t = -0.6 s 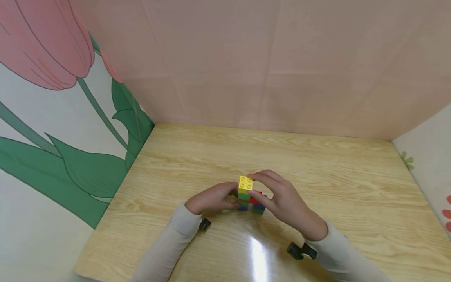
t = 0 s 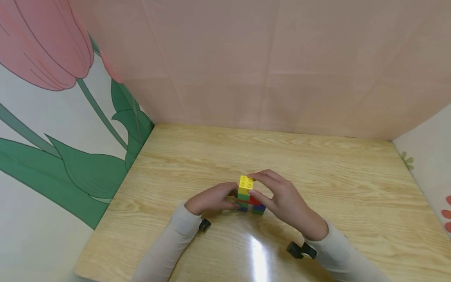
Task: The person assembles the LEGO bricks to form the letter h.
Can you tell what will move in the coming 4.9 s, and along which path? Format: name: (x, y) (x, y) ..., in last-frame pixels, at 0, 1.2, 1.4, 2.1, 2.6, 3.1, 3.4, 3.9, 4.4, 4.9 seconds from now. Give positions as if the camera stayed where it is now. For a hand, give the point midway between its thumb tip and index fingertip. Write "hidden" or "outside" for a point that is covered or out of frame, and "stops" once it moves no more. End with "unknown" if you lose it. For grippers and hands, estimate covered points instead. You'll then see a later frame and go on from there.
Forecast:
multicolored LEGO letter h structure: (249, 197) (248, 197) (248, 197) (248, 197) (249, 197) (249, 197) (249, 197) (249, 194) (249, 182) (256, 173)
left hand: (250, 202) (251, 202) (251, 201) (250, 202) (243, 195) (242, 196) (244, 198) (246, 194) (251, 180) (256, 172)
right hand: (256, 186) (255, 186) (255, 186) (255, 186) (275, 188) (277, 203) (275, 206) (273, 203) (271, 189) (276, 178)

